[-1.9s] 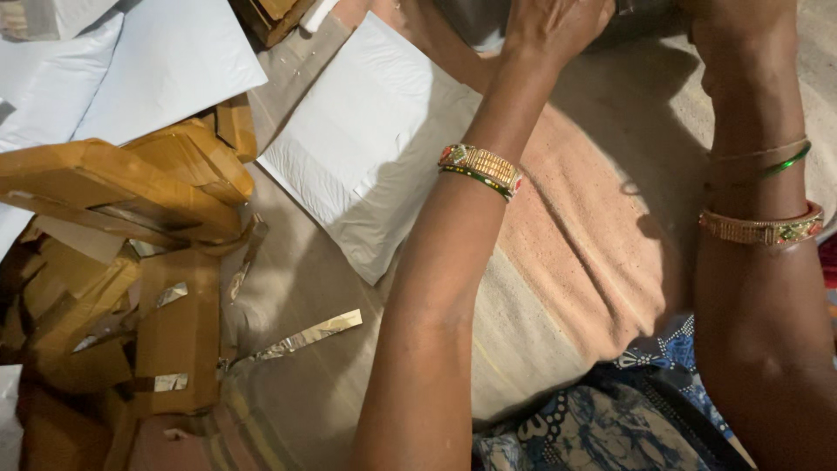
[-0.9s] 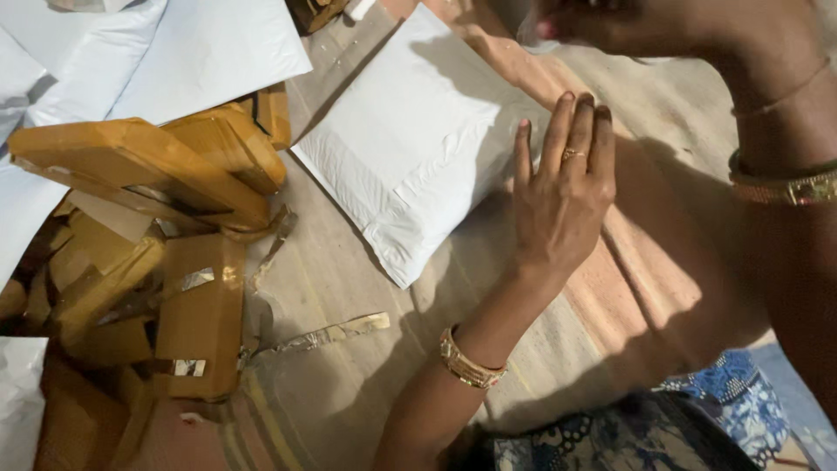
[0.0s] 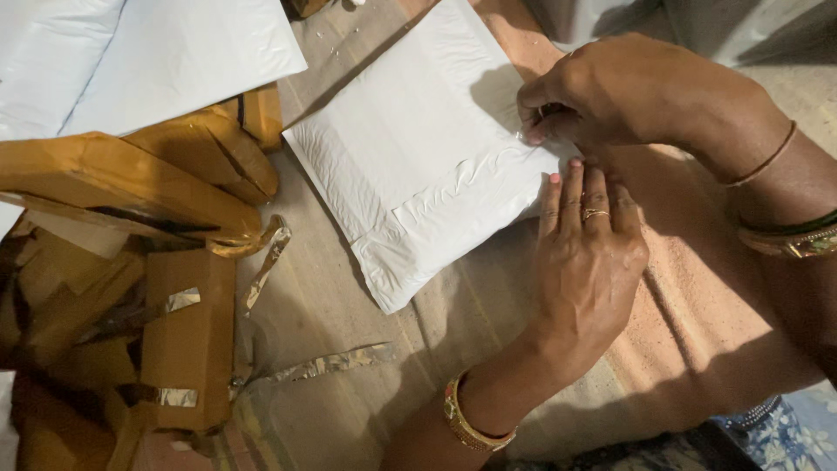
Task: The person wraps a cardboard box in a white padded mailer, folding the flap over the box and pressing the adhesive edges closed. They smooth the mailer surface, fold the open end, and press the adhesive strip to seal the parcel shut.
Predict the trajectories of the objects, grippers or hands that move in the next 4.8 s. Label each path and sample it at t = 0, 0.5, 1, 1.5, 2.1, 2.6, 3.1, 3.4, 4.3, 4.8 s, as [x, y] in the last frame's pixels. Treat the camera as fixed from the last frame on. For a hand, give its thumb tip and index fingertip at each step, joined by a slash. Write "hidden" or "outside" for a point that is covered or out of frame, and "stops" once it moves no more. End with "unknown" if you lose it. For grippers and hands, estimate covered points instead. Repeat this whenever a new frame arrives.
filled white padded mailer: [421, 152] [421, 152] [428, 151] [441, 143] stops
left hand: [630, 219]/[615, 192] [616, 223]/[609, 186] [624, 212]/[620, 182] [473, 158]/[460, 144] [438, 145]/[433, 141] [431, 145]/[429, 141] stops
right hand: [545, 133]/[538, 117] [542, 150]/[526, 36] [546, 126]/[556, 99] [512, 101]/[541, 123] [521, 83]/[534, 109] [546, 96]/[541, 119] [523, 80]/[521, 96] [528, 121]/[550, 128] [522, 128]/[528, 107] [544, 112]/[554, 117]

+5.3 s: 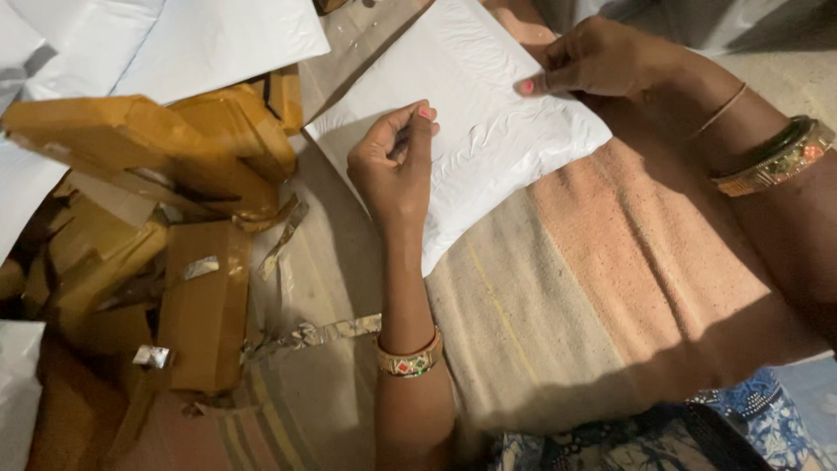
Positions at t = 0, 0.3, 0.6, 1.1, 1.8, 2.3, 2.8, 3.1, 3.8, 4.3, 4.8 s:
left hand: [421, 114]/[422, 107] [354, 183]/[339, 179] [398, 229]/[395, 226] [379, 209]/[395, 218] [414, 194]/[414, 206] [414, 192]/[414, 208] [478, 169]/[426, 105] [415, 81]/[377, 44] [381, 126]/[326, 100] [395, 96]/[361, 57] [367, 112]/[327, 119]
right hand: [529, 85]/[538, 82] [560, 63]/[564, 84] [570, 106]/[561, 105] [592, 92]/[604, 98] [529, 89]/[549, 86] [533, 89]/[562, 84] [443, 182]/[427, 140] [403, 127]/[382, 70] [450, 77]/[466, 3] [394, 105]/[375, 62] [455, 35]/[464, 16]

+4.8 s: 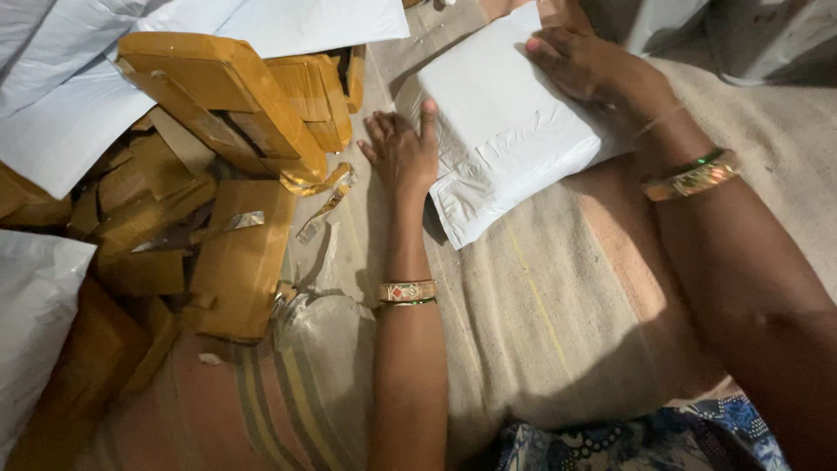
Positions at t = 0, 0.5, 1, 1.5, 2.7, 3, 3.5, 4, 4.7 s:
left hand: [429, 102]/[384, 107] [515, 151]/[469, 102] [466, 168]/[411, 153] [452, 178]/[453, 190] [457, 173]/[425, 148] [558, 208]/[488, 148] [468, 190]/[427, 184] [456, 191]/[438, 200] [440, 200]/[419, 204]
right hand: [524, 43]/[528, 33] [495, 189]/[478, 118] [592, 104]/[595, 83] [582, 100]/[609, 111] [583, 117]/[572, 110] [531, 178]/[518, 117] [609, 100]/[615, 88] [594, 95]/[615, 121] [617, 84]/[646, 107]

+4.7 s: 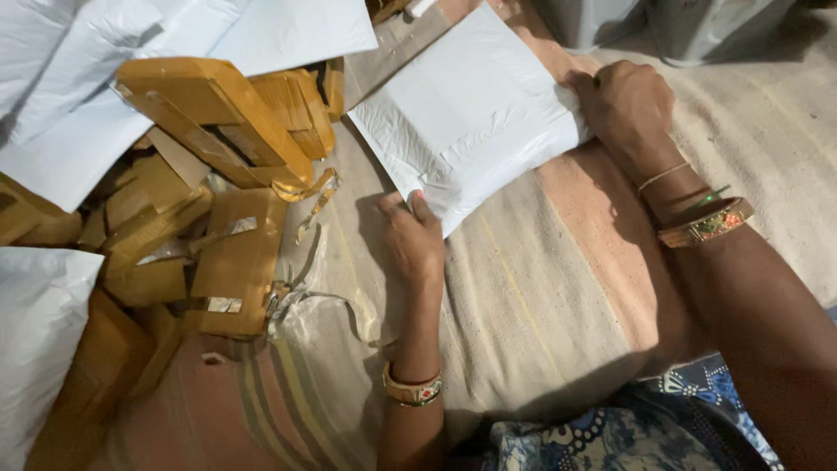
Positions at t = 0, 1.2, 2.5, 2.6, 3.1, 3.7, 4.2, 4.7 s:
filled white padded mailer: [468, 115] [449, 108] [480, 136] [480, 137] [437, 107] [474, 137] [476, 145] [482, 140]
left hand: [414, 195]/[396, 200] [410, 142]/[403, 137] [395, 163]/[397, 153] [417, 156]/[417, 154] [427, 152]/[385, 134] [430, 190]/[373, 134] [461, 181]/[396, 142] [427, 185]/[372, 144]
right hand: [569, 77]/[600, 97] [543, 142]/[518, 65] [395, 177]/[385, 135] [424, 122]/[427, 80] outside/[560, 17] [445, 131]/[425, 94] [473, 84]/[470, 52] [414, 196]/[396, 162]

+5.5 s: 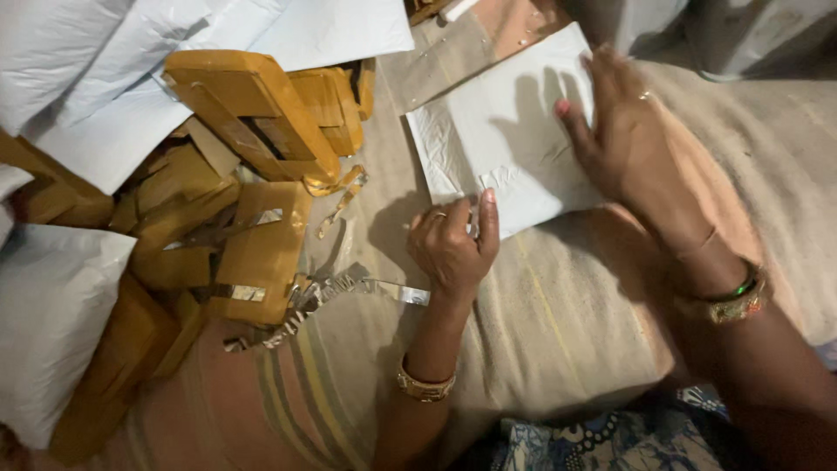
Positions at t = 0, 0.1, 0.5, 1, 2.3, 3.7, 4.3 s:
filled white padded mailer: [513, 137] [512, 136] [523, 144] [526, 148] [523, 149] [516, 164] [509, 148]
left hand: [477, 192]/[461, 191] [464, 189]/[437, 185] [464, 192]/[463, 198] [436, 186]/[440, 224] [502, 250]/[441, 209] [425, 225]/[437, 229] [442, 181]/[437, 197]
right hand: [572, 105]/[595, 58] [578, 125]/[603, 76] [594, 142]/[613, 145] [635, 107]/[627, 142] [605, 219]/[628, 144] [641, 141]/[637, 163] [587, 148]/[598, 169]

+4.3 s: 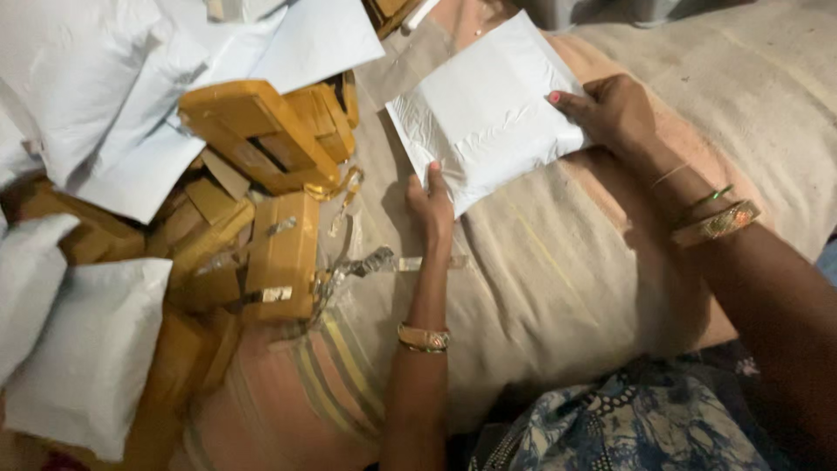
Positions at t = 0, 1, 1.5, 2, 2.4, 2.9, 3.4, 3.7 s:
filled white padded mailer: [487, 115] [492, 112] [492, 103] [273, 14] outside outside hidden hidden
flat unsealed white mailer: [246, 8] [246, 8] [246, 8] [246, 8] [246, 8] [246, 8] outside [409, 17]
left hand: [434, 160]/[433, 179] [420, 175]/[424, 191] [473, 156]/[488, 152] [222, 79]/[208, 68] outside outside outside outside
right hand: [555, 99]/[570, 119] [580, 71]/[580, 103] [573, 97]/[571, 114] [633, 70]/[623, 99] [617, 74]/[607, 98] [611, 71]/[596, 95] [612, 71]/[598, 93] [632, 58]/[606, 87]

